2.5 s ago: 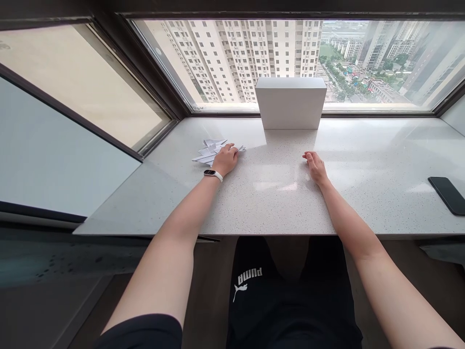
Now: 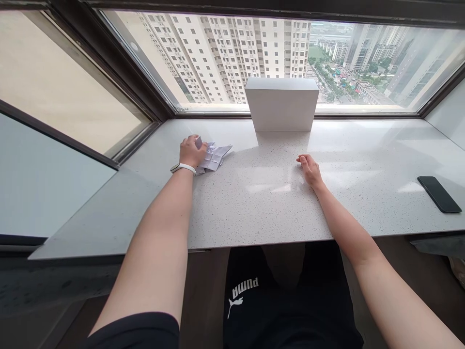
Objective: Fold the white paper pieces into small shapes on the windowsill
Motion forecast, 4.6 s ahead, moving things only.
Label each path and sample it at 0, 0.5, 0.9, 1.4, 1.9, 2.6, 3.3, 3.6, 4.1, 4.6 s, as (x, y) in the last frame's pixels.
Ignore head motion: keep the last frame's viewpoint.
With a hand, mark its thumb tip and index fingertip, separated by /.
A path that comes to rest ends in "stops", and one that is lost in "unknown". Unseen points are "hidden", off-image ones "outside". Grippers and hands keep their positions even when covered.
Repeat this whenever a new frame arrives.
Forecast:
pile of folded white paper pieces: (211, 156) (211, 156) (221, 161) (238, 168) (259, 177) (286, 194) (283, 191) stops
left hand: (206, 143)/(199, 137) (213, 146)/(204, 145) (222, 152)/(218, 149) unknown
right hand: (301, 155)/(296, 159) (301, 155)/(296, 159) (301, 155)/(297, 159) (300, 155)/(296, 159) (301, 155)/(296, 159) (294, 158)/(294, 160) (288, 170)/(288, 164) (288, 175)/(289, 169) (290, 169)/(290, 166) (294, 165)/(293, 165)

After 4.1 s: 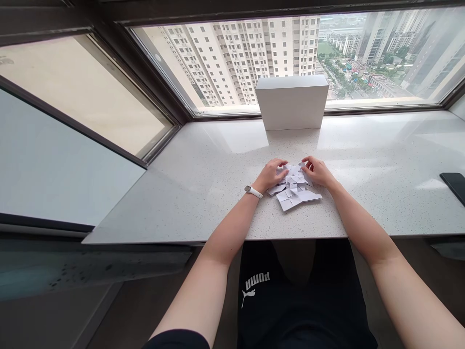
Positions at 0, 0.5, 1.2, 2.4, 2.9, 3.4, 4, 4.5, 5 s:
folded white paper square: hidden (291, 169) (284, 162) (306, 154) (319, 159) stops
folded white paper square: hidden hidden hidden hidden hidden hidden hidden (303, 156) (291, 175)
long pointed folded white paper: (303, 198) (303, 198) (303, 198) (303, 198) (303, 198) (303, 198) (290, 192) (307, 168) (296, 191)
left hand: (287, 171)/(289, 165) (286, 167)/(287, 162) (278, 158)/(278, 155) (297, 174)/(294, 162) (289, 162)/(290, 162) (279, 168)/(278, 167) (285, 167)/(286, 168) (287, 162)/(286, 167) (286, 162)/(291, 169)
right hand: (300, 167)/(300, 164) (304, 163)/(303, 162) (304, 165)/(302, 167) (307, 152)/(311, 156) (323, 159)/(327, 158) (313, 159)/(315, 159) (285, 193)/(284, 195) (314, 153)/(315, 160) (301, 164)/(299, 172)

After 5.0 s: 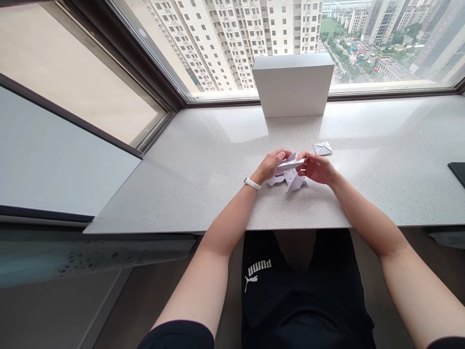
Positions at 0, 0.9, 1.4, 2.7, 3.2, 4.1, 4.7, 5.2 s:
folded white paper square: (291, 165) (320, 149) (321, 148) (323, 147) (323, 147) hidden hidden hidden
folded white paper square: (293, 176) (293, 176) (293, 176) (293, 176) (293, 176) (297, 159) (323, 142) (320, 146)
long pointed folded white paper: (295, 183) (295, 183) (295, 183) (299, 185) (301, 190) (301, 195) stops
left hand: (286, 151)/(292, 159) (293, 158)/(292, 162) (290, 155)/(289, 160) (294, 179)/(278, 169) (290, 173)/(282, 167) (287, 165)/(279, 162) (290, 170)/(282, 164) (290, 171)/(282, 164)
right hand: (302, 153)/(300, 161) (324, 148)/(326, 146) (322, 148)/(327, 147) (299, 165)/(302, 167) (301, 171)/(298, 171) (304, 154)/(309, 150) (330, 129)/(333, 134) (308, 148)/(322, 143)

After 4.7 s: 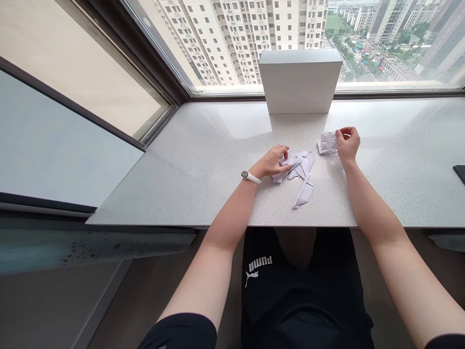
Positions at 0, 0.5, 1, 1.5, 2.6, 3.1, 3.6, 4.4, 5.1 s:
folded white paper square: (328, 141) (325, 144) (323, 145) (325, 145) (323, 145) (324, 145) (305, 141) (296, 146) (298, 149)
left hand: (293, 168)/(285, 162) (293, 169)/(285, 162) (297, 170)/(285, 161) (297, 170)/(286, 162) (295, 154)/(287, 157) (294, 155)/(288, 156) (296, 147)/(291, 151) (293, 142)/(286, 148) (291, 141)/(286, 145)
right hand: (335, 128)/(337, 133) (311, 146)/(326, 142) (318, 149)/(324, 144) (316, 148)/(326, 147) (319, 151)/(327, 148) (320, 151)/(325, 142) (297, 149)/(307, 139) (301, 144)/(305, 142) (303, 143)/(304, 141)

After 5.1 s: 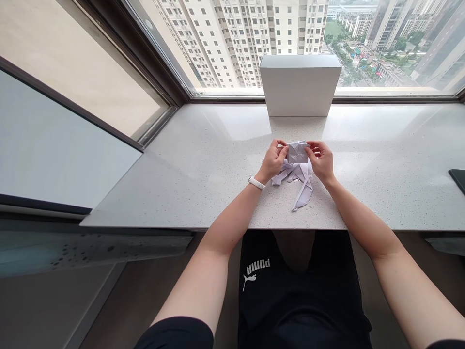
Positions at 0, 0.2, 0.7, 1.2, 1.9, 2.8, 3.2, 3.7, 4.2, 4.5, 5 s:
folded white paper square: (297, 152) (297, 152) (298, 154) (296, 152) (298, 151) (331, 137) (342, 131) stops
left hand: (290, 144)/(285, 148) (290, 144)/(286, 145) (290, 144)/(290, 148) (292, 145)/(288, 145) (295, 149)/(291, 149) (285, 145)/(281, 143) (280, 144)/(277, 144) (280, 142)/(277, 145) (281, 142)/(278, 146) (284, 142)/(280, 146) (287, 151)/(285, 156)
right hand: (302, 146)/(304, 144) (302, 146)/(303, 144) (302, 146)/(304, 146) (300, 148)/(302, 145) (303, 147)/(301, 148) (335, 137)/(341, 132) (348, 133)/(349, 129) (346, 131)/(349, 128) (352, 126)/(352, 126) (306, 163)/(308, 160) (303, 183)/(312, 178)

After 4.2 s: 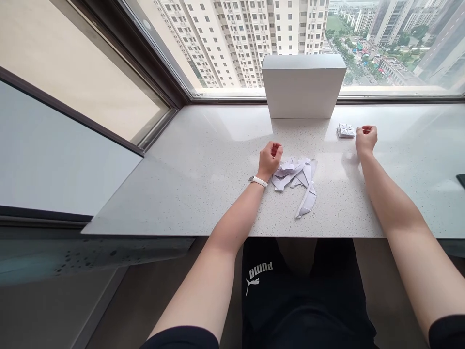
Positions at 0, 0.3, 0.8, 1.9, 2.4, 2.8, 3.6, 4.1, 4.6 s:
long pointed folded white paper: (307, 201) (307, 201) (307, 200) (318, 186) (318, 159) (317, 159) (318, 160) (317, 161) (307, 157)
long pointed folded white paper: hidden hidden hidden (278, 152) (278, 157) (276, 159) (278, 159) (294, 149) (305, 149)
left hand: (284, 145)/(281, 149) (287, 145)/(283, 149) (290, 154)/(288, 159) (283, 153)/(281, 158) (281, 163)/(284, 151) (276, 172)/(274, 153) (274, 163)/(270, 162) (287, 153)/(290, 149) (293, 159)/(299, 152)
right hand: (356, 128)/(356, 128) (309, 166)/(311, 164) (306, 187)/(315, 182) (317, 172)/(324, 168) (328, 145)/(337, 148) (327, 145)/(336, 148) (327, 146)/(336, 149) (326, 147)/(334, 149) (322, 150)/(329, 150)

